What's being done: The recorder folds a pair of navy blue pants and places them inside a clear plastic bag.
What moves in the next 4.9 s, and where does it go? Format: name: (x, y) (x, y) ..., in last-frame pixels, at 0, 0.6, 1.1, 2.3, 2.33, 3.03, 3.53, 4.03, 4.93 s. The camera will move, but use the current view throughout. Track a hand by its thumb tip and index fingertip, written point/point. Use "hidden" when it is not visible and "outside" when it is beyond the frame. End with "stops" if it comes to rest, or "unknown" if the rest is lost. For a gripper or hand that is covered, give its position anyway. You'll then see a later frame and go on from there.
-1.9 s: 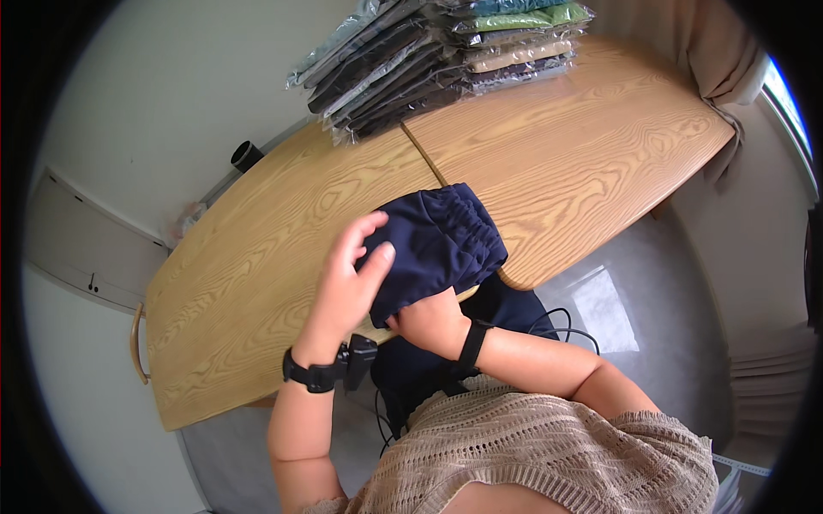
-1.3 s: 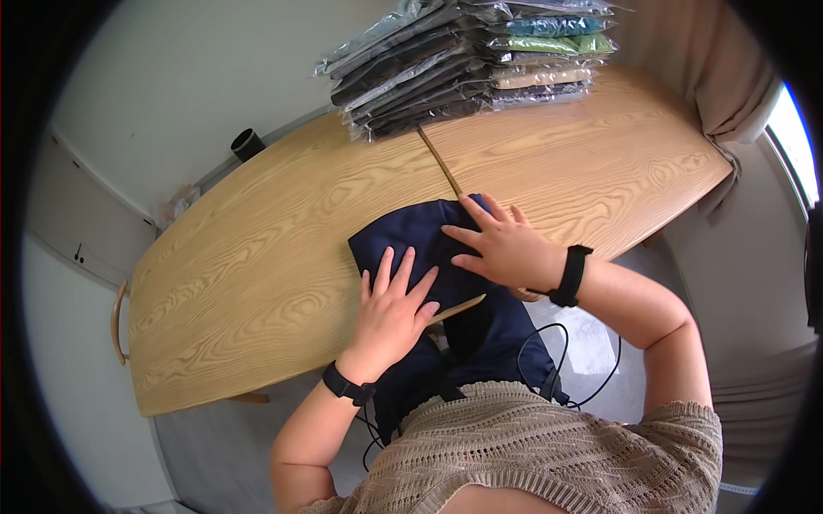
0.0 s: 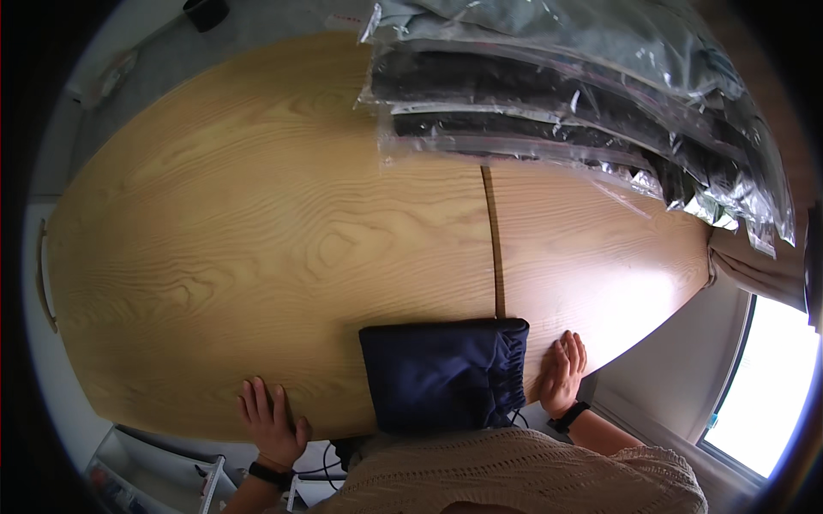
left hand: (301, 420)/(276, 388) (300, 407)/(279, 375) (292, 401)/(270, 373) (155, 492)/(154, 486) (150, 489)/(151, 483) (112, 476)/(114, 472) unknown
right hand: (554, 369)/(558, 342) (544, 355)/(550, 331) (550, 348)/(544, 322) unknown

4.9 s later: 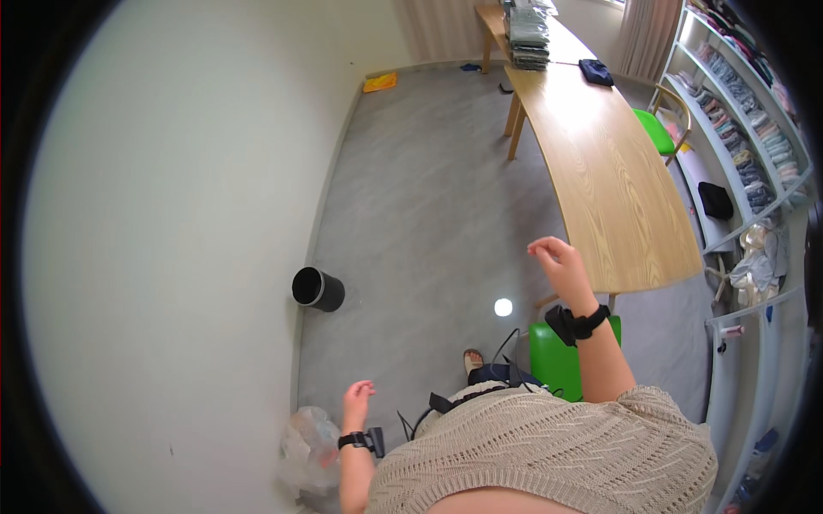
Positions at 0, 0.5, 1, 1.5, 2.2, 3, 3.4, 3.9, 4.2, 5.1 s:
clear plastic bag: hidden hidden hidden hidden (400, 132) (350, 100) (308, 104) (301, 130) (279, 123) (378, 278)
left hand: (365, 386)/(369, 383) (303, 297)/(307, 296) (373, 105)/(376, 107) (347, 125)/(349, 129) (358, 167)/(362, 170) (352, 109)/(351, 113) (337, 94)/(331, 97) (369, 109)/(364, 113) (367, 107)/(362, 113) (449, 300)/(440, 314)
right hand: (537, 249)/(532, 248) (456, 104)/(453, 105) (500, 62)/(500, 66) (393, 54)/(393, 56) (418, 139)/(423, 140) (354, 96)/(358, 97) (313, 99)/(313, 100) (291, 117)/(292, 121) (273, 119)/(276, 119) (327, 251)/(316, 257)

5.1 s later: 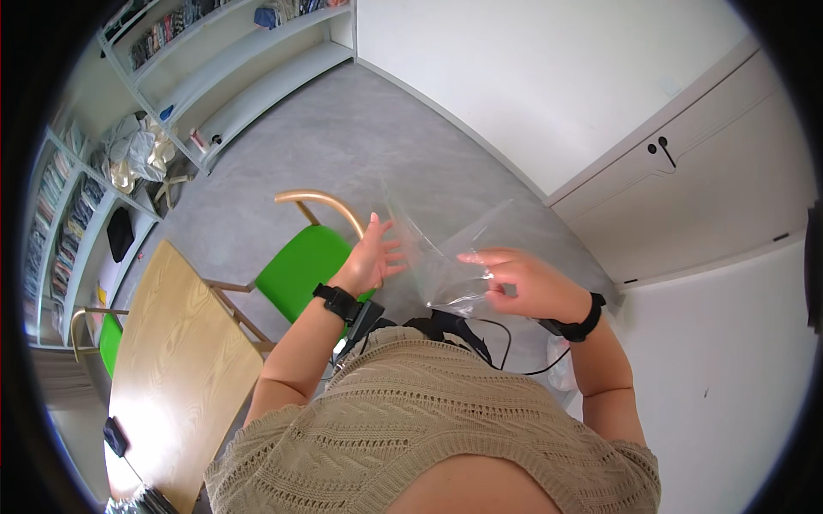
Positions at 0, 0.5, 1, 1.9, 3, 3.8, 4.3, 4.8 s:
clear plastic bag: (440, 251) (487, 141) (357, 87) (205, 120) (192, 128) (123, 143) (70, 233) (72, 323)
left hand: (376, 215)/(394, 227) (395, 157)/(409, 161) (312, 139)/(321, 140) (448, 289)/(447, 295) (273, 259)/(275, 254) (132, 194)/(122, 208) (90, 283)/(88, 309) (93, 360)/(93, 368)
right hand: (495, 292)/(512, 289) (511, 141)/(518, 139) (385, 82)/(385, 80) (209, 104)/(206, 115) (216, 79)/(217, 75) (122, 127)/(121, 133) (69, 197)/(72, 191) (58, 286)/(60, 283)

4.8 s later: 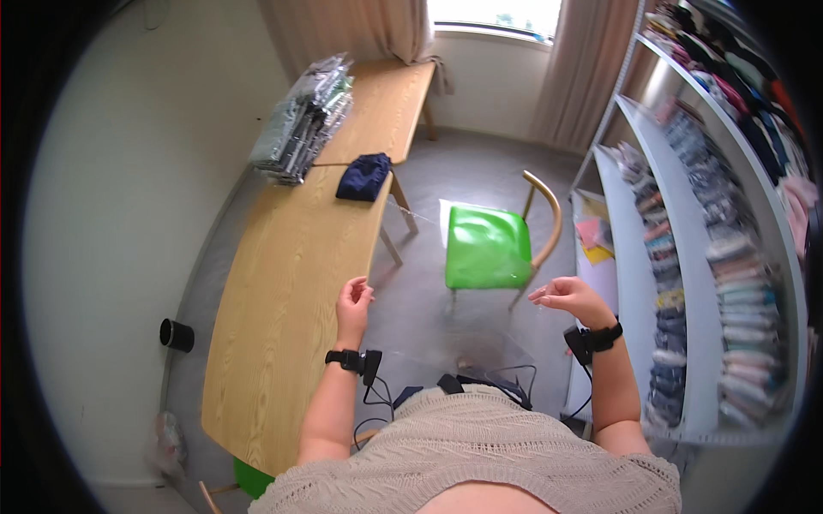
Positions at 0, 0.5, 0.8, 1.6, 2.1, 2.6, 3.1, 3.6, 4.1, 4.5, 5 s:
navy blue pants: (364, 177) (364, 177) (364, 177) (364, 177) (366, 189) (346, 160) (348, 220) (353, 231) (346, 234) (331, 233) (320, 232)
clear plastic bag: (453, 289) (338, 271) (314, 258) (309, 275) (301, 256) (306, 257) (290, 250) (291, 255) (296, 260) (302, 259) (310, 246)
left hand: (369, 291)/(365, 280) (283, 293)/(276, 288) (265, 297)/(256, 293) (357, 286)/(338, 283) (355, 260)/(338, 257) (367, 263)/(349, 255) (343, 259)/(324, 251) (347, 266)/(324, 254) (352, 269)/(332, 255) (374, 242)/(370, 238) (366, 247)/(347, 247)
right hand: (540, 303)/(544, 308) (406, 233)/(408, 235) (366, 233)/(368, 236) (365, 188)/(369, 185) (381, 180)/(382, 190) (358, 151)/(352, 158) (352, 214)/(351, 229) (352, 234)/(355, 245) (343, 233)/(347, 243) (334, 225)/(335, 235) (330, 220)/(327, 233)

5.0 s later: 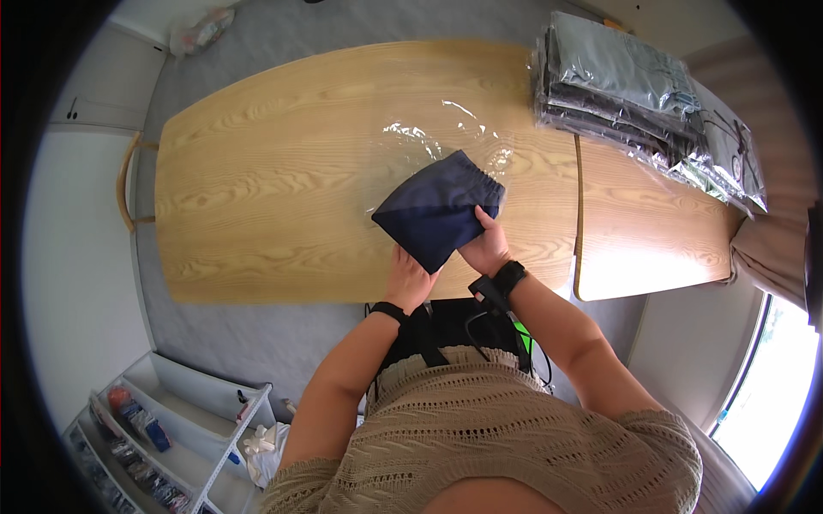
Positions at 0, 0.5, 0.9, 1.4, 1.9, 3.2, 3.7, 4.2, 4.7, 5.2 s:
navy blue pants: (438, 211) (442, 191) (432, 159) (407, 110) (407, 107) (410, 154) (411, 156) (414, 155) (417, 155) (444, 187)
clear plastic bag: (431, 173) (430, 166) (422, 162) (419, 162) (421, 161) (418, 195) (416, 185) (420, 189) (427, 199) (431, 210)
left hand: (441, 270)/(436, 242) (437, 277)/(423, 249) (431, 288)/(417, 253) (427, 291)/(419, 263) (410, 289)/(409, 280) (349, 227)/(352, 238) (349, 215)/(356, 223) (339, 218)/(346, 195) (342, 219)/(355, 195) (336, 169)/(352, 178)
right hand: (477, 204)/(456, 199) (474, 197)/(458, 190) (457, 171)/(441, 167) (428, 133)/(417, 132) (442, 238)/(429, 238) (495, 194)/(495, 205) (486, 171)/(482, 181) (522, 198)/(494, 173) (499, 191)/(487, 174) (532, 152)/(512, 164)

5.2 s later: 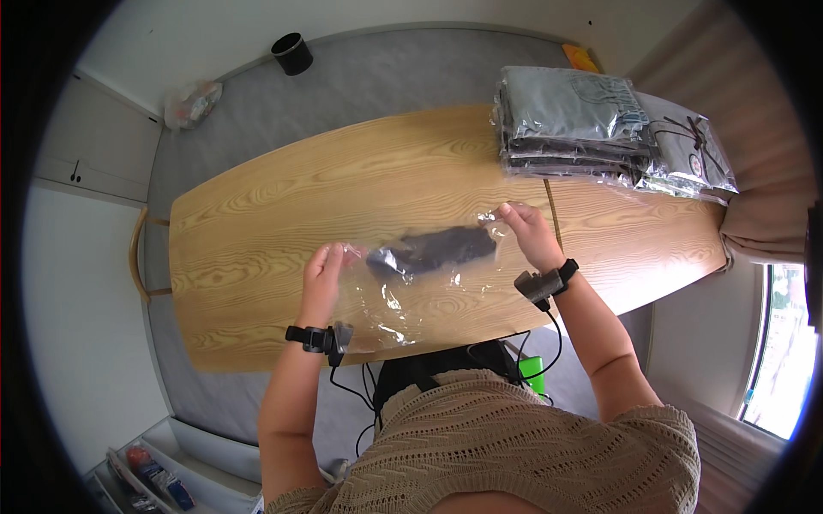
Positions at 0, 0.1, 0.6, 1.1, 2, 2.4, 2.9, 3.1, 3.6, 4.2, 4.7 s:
navy blue pants: (431, 251) (426, 219) (425, 259) stops
clear plastic bag: (422, 272) (426, 255) (428, 257) stops
left hand: (338, 247)/(352, 253) (339, 241)/(355, 247) (373, 291)/(385, 300) (377, 290)/(385, 303) (425, 279)/(424, 256) (440, 282)/(436, 251) (436, 284)/(434, 253) (434, 278)/(434, 248) (422, 275)/(426, 252) unknown
right hand: (500, 209)/(486, 222) (506, 214)/(493, 225) (495, 259)/(486, 276) (496, 256)/(496, 276) (436, 274)/(433, 250) stops

